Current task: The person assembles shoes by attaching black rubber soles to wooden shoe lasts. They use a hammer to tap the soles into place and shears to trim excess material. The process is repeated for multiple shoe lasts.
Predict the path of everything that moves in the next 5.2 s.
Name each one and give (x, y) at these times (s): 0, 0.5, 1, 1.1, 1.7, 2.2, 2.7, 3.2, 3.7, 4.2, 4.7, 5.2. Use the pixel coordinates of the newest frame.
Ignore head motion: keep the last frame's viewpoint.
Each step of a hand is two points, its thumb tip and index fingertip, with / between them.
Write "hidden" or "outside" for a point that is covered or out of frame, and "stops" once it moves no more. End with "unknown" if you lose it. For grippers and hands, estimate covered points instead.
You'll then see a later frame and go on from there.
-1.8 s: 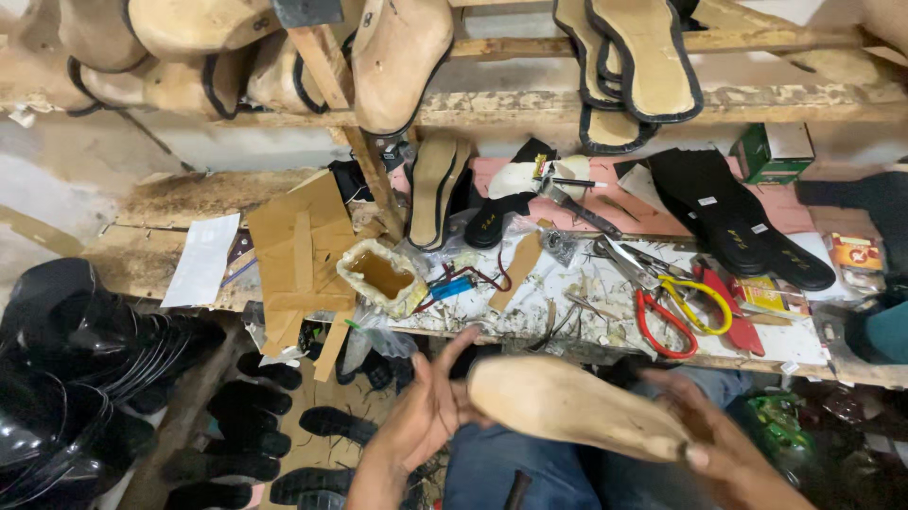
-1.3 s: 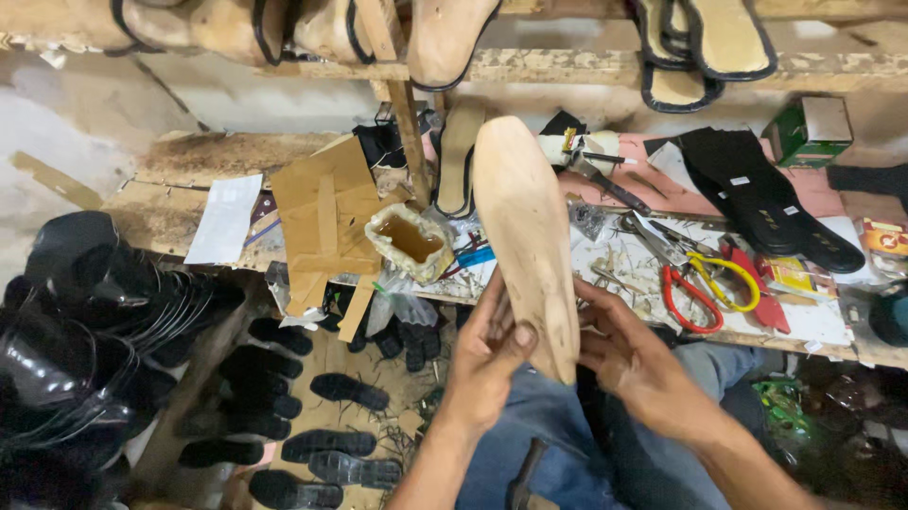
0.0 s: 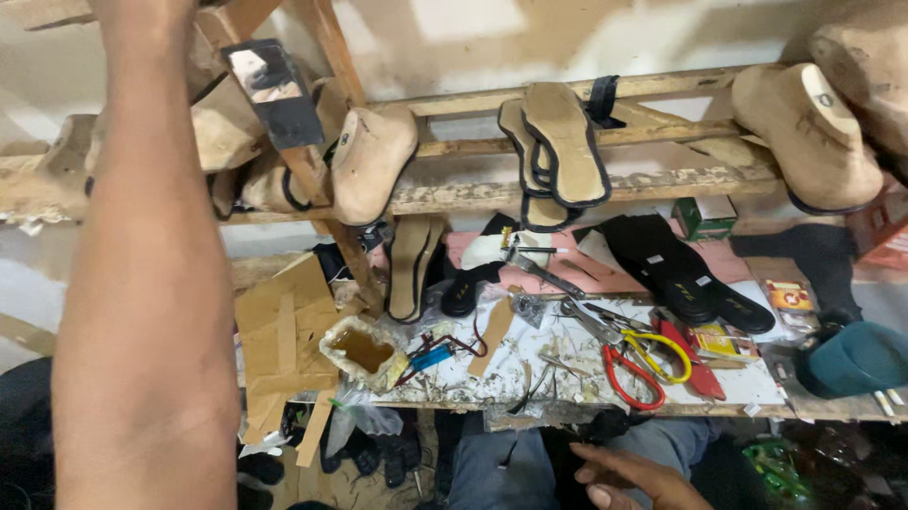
wooden shoe last marked 7: hidden hidden hidden (470, 259) outside outside outside outside outside outside outside (597, 438)
black sole with tan underside: hidden hidden hidden hidden hidden hidden hidden hidden hidden (727, 259) (584, 360) (582, 418)
stack of black soles: (658, 265) (658, 265) (658, 265) (658, 265) (658, 265) (658, 265) (658, 265) (628, 255) (628, 251) (643, 254) stops
right hand: (597, 493)/(576, 450) (562, 508)/(540, 461) (618, 499)/(596, 438) (620, 501)/(598, 405) outside (674, 334)/(685, 313) (661, 313)/(682, 274) (664, 307)/(660, 299) (659, 311)/(671, 281) (742, 331)/(744, 310) outside/(633, 485) (643, 489)/(647, 427)

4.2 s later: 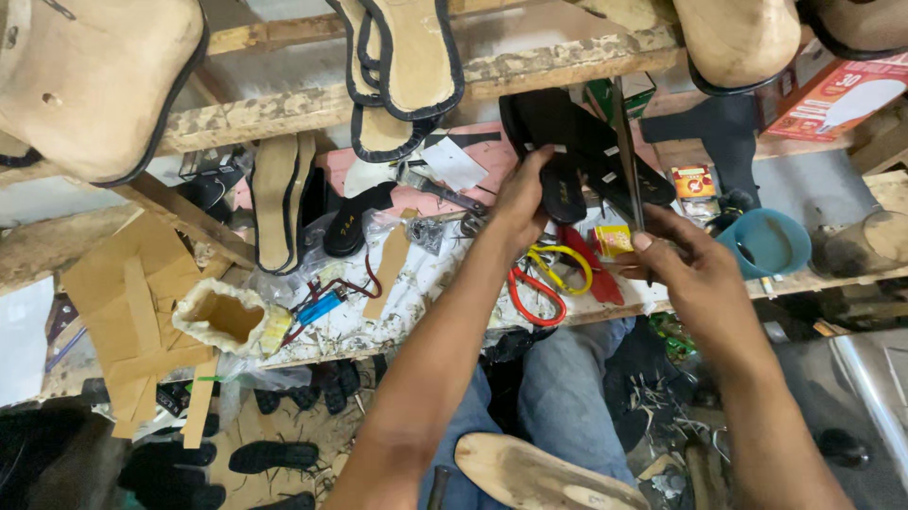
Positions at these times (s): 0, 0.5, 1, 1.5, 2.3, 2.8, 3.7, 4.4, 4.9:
wooden shoe last marked 7: (546, 479) (537, 482) (500, 367) (504, 407) stops
black sole with tan underside: (627, 156) (479, 292) (482, 351) (485, 408) stops
small clear plastic nail bag: (427, 234) (427, 234) (427, 234) (427, 234) (427, 234) (427, 234) (427, 234) (401, 206) (412, 209)
left hand: (542, 146)/(536, 146) (477, 283)/(508, 278) (468, 368)/(475, 334) (464, 436)/(466, 384) (435, 435)/(418, 384) (429, 403)/(424, 382) stops
right hand: (638, 240)/(644, 213) (553, 505)/(535, 408) (537, 423)/(542, 358) (481, 461)/(476, 386) (461, 444)/(450, 391) (475, 248)/(470, 242) (462, 249)/(457, 243) (440, 233)/(440, 227) (434, 240)/(430, 233)

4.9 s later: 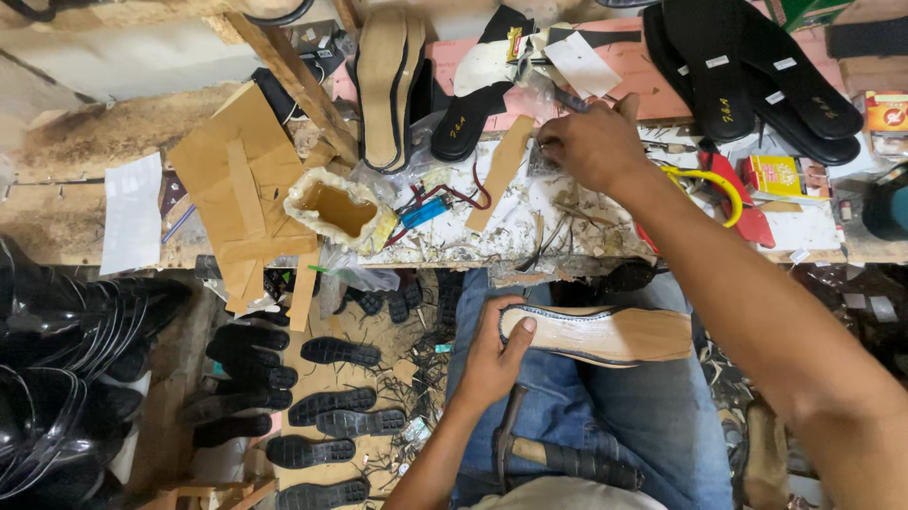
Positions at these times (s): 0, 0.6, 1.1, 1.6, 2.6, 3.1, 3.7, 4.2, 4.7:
wooden shoe last marked 7: (596, 334) (599, 339) (600, 339) (598, 339) (597, 338) (594, 337) (599, 344) (610, 347) (609, 343)
black sole with tan underside: (590, 334) (595, 339) (597, 340) (595, 340) (594, 339) (591, 338) (593, 351) (605, 349) (609, 344)
left hand: (530, 321)/(520, 300) (533, 326)/(521, 305) (539, 334)/(528, 313) (538, 334)/(525, 311) (538, 334)/(526, 313) (535, 334)/(524, 310) (547, 335)/(558, 306) (560, 334)/(555, 311) (561, 332)/(556, 318)
right hand: (548, 154)/(543, 146) (570, 140)/(573, 137) (598, 342)/(594, 327) (577, 345)/(579, 330) (582, 339)/(584, 327) (570, 339)/(569, 325) (572, 338)/(576, 325) (566, 352)/(572, 313) (568, 427)/(575, 389)

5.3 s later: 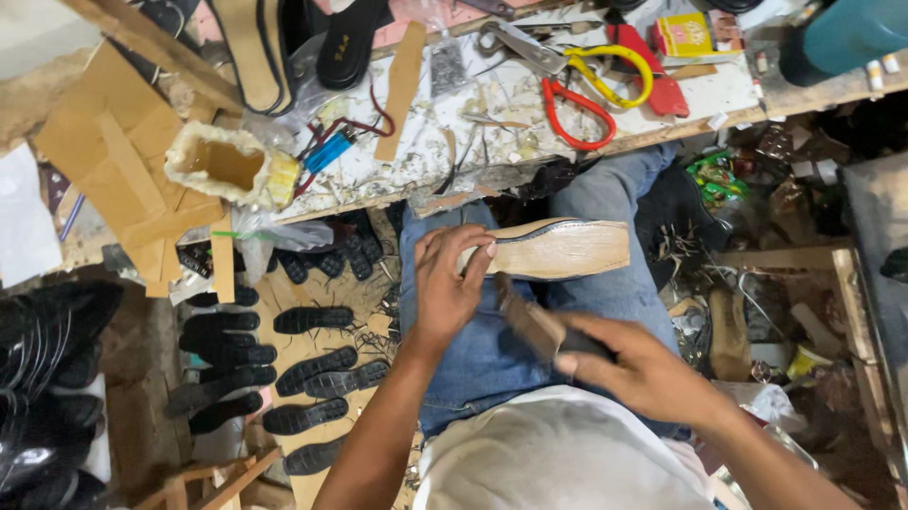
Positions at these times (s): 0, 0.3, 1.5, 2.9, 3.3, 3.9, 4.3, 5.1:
wooden shoe last marked 7: (545, 251) (543, 249) (542, 249) (460, 214) (438, 218) (446, 311) (450, 311) (488, 301)
black sole with tan underside: (545, 252) (543, 251) (542, 251) (374, 146) (389, 101) (397, 216) (407, 215) hidden
hammer with black-wrapped handle: (556, 336) (570, 292) (581, 281) (534, 375) stops
left hand: (491, 247)/(483, 236) (491, 245)/(476, 229) (478, 242)/(464, 215) (367, 179)/(449, 130) (364, 170)/(448, 139) (394, 256)/(435, 232) (406, 257)/(448, 240) (506, 281)/(491, 200)
right hand: (564, 367)/(553, 324) (560, 318)/(552, 287) (569, 306)/(564, 263) (503, 357)/(527, 240) (510, 360)/(510, 246) (503, 153)/(501, 141) (469, 66)/(467, 56) (613, 87)/(609, 93)

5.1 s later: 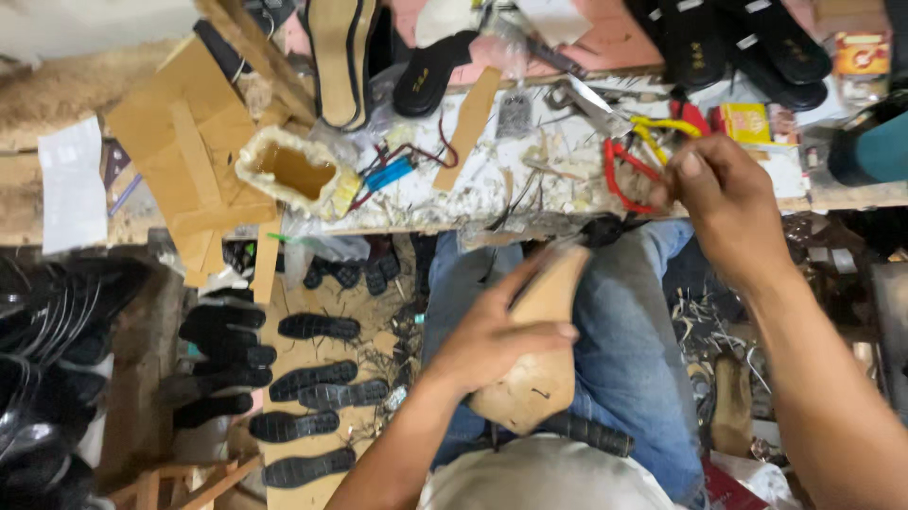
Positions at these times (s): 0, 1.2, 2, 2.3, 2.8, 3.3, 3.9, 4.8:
wooden shoe last marked 7: (536, 344) (572, 293) (572, 291) (573, 293) (576, 296) (576, 297) (573, 296) (469, 265)
black sole with tan underside: hidden (565, 294) (568, 292) (568, 293) (571, 296) (571, 297) (569, 296) (420, 166)
hammer with black-wrapped handle: (560, 425) (560, 425) (725, 367) (688, 348) (684, 342) (715, 351) (685, 348) (515, 424)
left hand: (557, 328)/(553, 247) (635, 299)/(634, 287) (636, 300)/(631, 291) (634, 301)/(632, 292) (638, 313)/(644, 266) (648, 337)/(639, 266) (639, 332)/(634, 267) (393, 201)/(466, 171)
right hand: (682, 161)/(675, 165) (640, 293)/(651, 290) (743, 398)/(711, 371) (711, 376)/(709, 333) (700, 367)/(700, 328) (742, 387)/(743, 343) (705, 374)/(702, 337) (538, 396)/(551, 303)

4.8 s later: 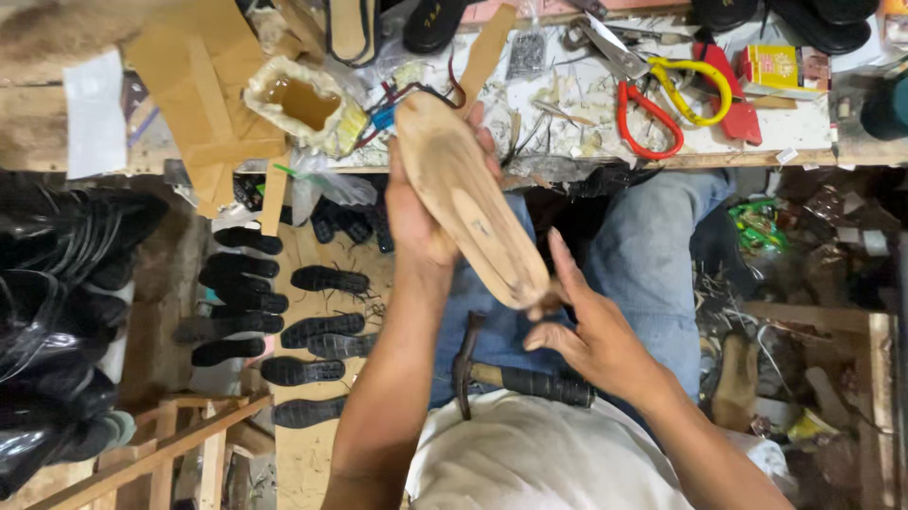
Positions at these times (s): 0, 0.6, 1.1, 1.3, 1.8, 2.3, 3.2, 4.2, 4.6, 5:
shears with red and yellow handles: (647, 81) (647, 81) (644, 76) (682, 83) (574, 243) (569, 242) (595, 249) (638, 203) (555, 255) (570, 262)
wooden shoe last marked 7: (468, 201) (500, 235) (472, 268) (473, 259) (506, 257) (500, 261) (457, 263) (464, 159) (393, 173) (382, 179)
black sole with tan underside: (423, 93) (472, 127) (460, 195) (458, 177) (522, 173) (514, 171) (482, 204) (430, 145) (410, 123) (410, 134)
left hand: (395, 131)/(469, 101) (441, 165)/(475, 148) (467, 232)/(469, 213) (465, 213)/(468, 189) (482, 188)/(488, 159) (483, 197)/(493, 171) (504, 250)/(505, 228) (524, 216)/(522, 190) (477, 213)/(473, 179) (465, 243)/(467, 213)
right hand: (529, 336)/(549, 245) (548, 331)/(551, 252) (653, 111)/(676, 76) (657, 140)/(663, 120) (563, 316)/(576, 216) (571, 291)/(575, 235) (606, 305)/(604, 248) (575, 244)/(577, 218) (542, 311)/(552, 233) (578, 299)/(568, 257)

